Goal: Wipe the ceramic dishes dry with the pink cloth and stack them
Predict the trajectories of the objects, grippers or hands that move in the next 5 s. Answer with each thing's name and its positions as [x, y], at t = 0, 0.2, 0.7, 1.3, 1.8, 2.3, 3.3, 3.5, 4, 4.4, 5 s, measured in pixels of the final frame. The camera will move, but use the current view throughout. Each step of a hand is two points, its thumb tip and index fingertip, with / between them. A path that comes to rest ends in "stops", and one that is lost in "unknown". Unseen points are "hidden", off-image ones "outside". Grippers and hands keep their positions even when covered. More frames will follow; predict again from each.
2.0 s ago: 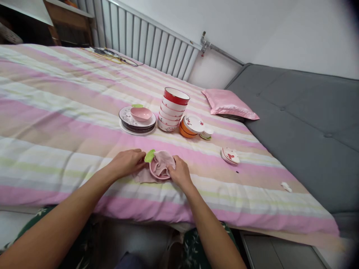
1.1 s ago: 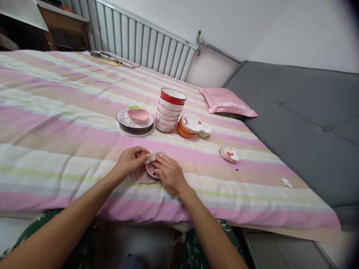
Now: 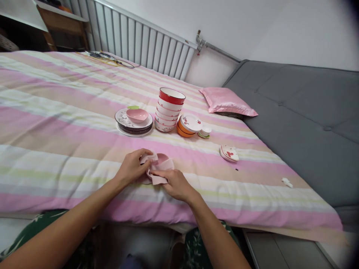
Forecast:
pink strawberry-shaped dish with green leaf: [159, 165] [160, 164] [157, 167] [158, 167] [159, 169] [159, 174] [164, 171] [163, 171] [162, 170] stops
pink cloth: [158, 169] [157, 170] [160, 167] [162, 171] [162, 171] [161, 171] [168, 175] [168, 176] [167, 177] [166, 176] [165, 174]
left hand: [151, 160]/[152, 154] [151, 159]/[152, 154] [151, 159]/[152, 155] [151, 159]/[152, 155] [154, 164]/[158, 159] [155, 168]/[162, 166] [156, 162]/[157, 161] [157, 163]/[157, 161] [154, 161]/[149, 164] [152, 166]/[153, 167] [155, 163]/[158, 156]
right hand: [162, 181]/[148, 172] [160, 184]/[147, 168] [155, 180]/[155, 171] [170, 168]/[173, 161] [172, 163]/[170, 162] [169, 164]/[163, 160] [176, 167]/[176, 166] [178, 168]/[176, 165] [177, 170]/[176, 168] [176, 166]/[175, 165] [171, 162]/[169, 162]

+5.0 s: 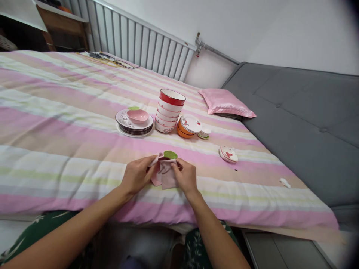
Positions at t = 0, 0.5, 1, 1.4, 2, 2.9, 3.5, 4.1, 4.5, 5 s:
pink strawberry-shaped dish with green leaf: [164, 169] [162, 172] [159, 174] [162, 175] [166, 169] stops
left hand: [156, 164]/[159, 157] [159, 166]/[159, 159] [164, 173]/[165, 159] [166, 175]/[169, 161] [165, 174]/[165, 154] [159, 170]/[165, 157] stops
right hand: [172, 163]/[170, 163] [172, 167]/[166, 168] [170, 168]/[165, 168] [172, 168]/[168, 168] [173, 165]/[173, 169] [177, 164]/[173, 159] [176, 165]/[175, 164] stops

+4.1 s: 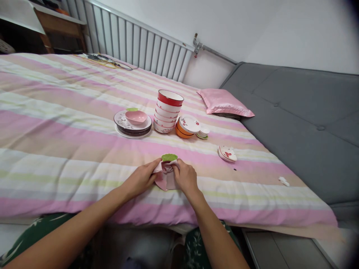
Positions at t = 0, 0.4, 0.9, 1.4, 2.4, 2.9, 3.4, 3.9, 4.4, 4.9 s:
pink strawberry-shaped dish with green leaf: [165, 172] [166, 172] [166, 171] [165, 172] [168, 169] [172, 161] [169, 163] [163, 168] stops
pink cloth: [169, 178] [169, 178] [169, 178] [169, 179] [169, 178] [170, 171] [154, 170] [145, 169] [155, 171] [166, 176]
left hand: [158, 173]/[166, 157] [158, 173]/[166, 158] [158, 172]/[165, 158] [158, 173]/[165, 158] [159, 170]/[161, 156] [158, 170]/[164, 153] [145, 151]/[148, 153] unknown

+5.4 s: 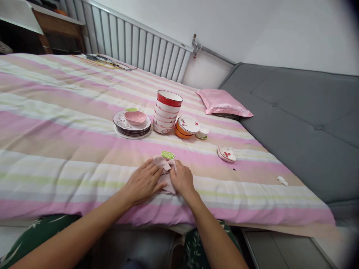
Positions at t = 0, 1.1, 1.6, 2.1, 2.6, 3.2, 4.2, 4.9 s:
pink cloth: [165, 178] [164, 178] [160, 176] [156, 173] [152, 176] [148, 171] [162, 176] [164, 177]
left hand: [167, 183]/[165, 171] [163, 183]/[162, 175] [158, 174]/[160, 174] [153, 163]/[153, 165] [147, 157]/[147, 160] [142, 149]/[143, 155] [161, 172]/[166, 164] [161, 171]/[158, 176]
right hand: [173, 167]/[172, 163] [174, 166]/[174, 160] [159, 177]/[164, 178] [159, 175]/[155, 167] [160, 171]/[160, 165] [155, 186]/[156, 178] [156, 186]/[159, 179] [170, 168]/[172, 166]

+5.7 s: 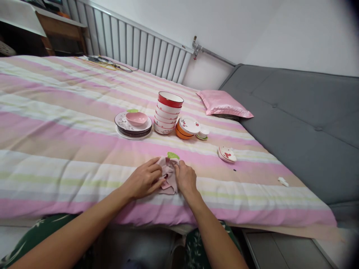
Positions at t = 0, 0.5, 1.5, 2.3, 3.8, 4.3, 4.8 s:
pink strawberry-shaped dish with green leaf: [168, 170] [166, 170] [166, 171] [166, 172] [166, 172] [162, 176] [160, 177]
pink cloth: [168, 178] [168, 177] [164, 179] [165, 181] [164, 183] [157, 174] [155, 175]
left hand: [165, 179]/[163, 180] [162, 174]/[162, 176] [163, 175]/[161, 177] [165, 179]/[161, 177] [162, 172]/[162, 169] [154, 163]/[151, 162] [158, 163]/[152, 171]
right hand: [177, 165]/[177, 166] [180, 163]/[178, 168] [177, 166]/[176, 164] [176, 166]/[175, 168] [176, 165]/[173, 164] [172, 167]/[169, 162] [170, 168]/[167, 163]

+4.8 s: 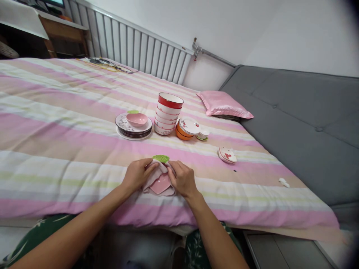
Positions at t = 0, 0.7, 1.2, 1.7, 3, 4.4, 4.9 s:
pink strawberry-shaped dish with green leaf: [160, 177] [163, 176] [163, 169] [165, 165] [161, 164] [162, 168] [153, 156]
pink cloth: [155, 176] [155, 176] [154, 178] [156, 177] [153, 179] [152, 183] [153, 177]
left hand: [158, 163]/[152, 171] [157, 163]/[158, 165] [155, 165]/[156, 165] [158, 167]/[157, 174] [162, 172]/[159, 174] [159, 172]/[159, 172] unknown
right hand: [170, 168]/[167, 164] [174, 167]/[171, 165] [175, 166]/[173, 165] [178, 164]/[176, 161] [171, 172]/[177, 155] [173, 159]/[167, 156] [164, 170]/[161, 156]

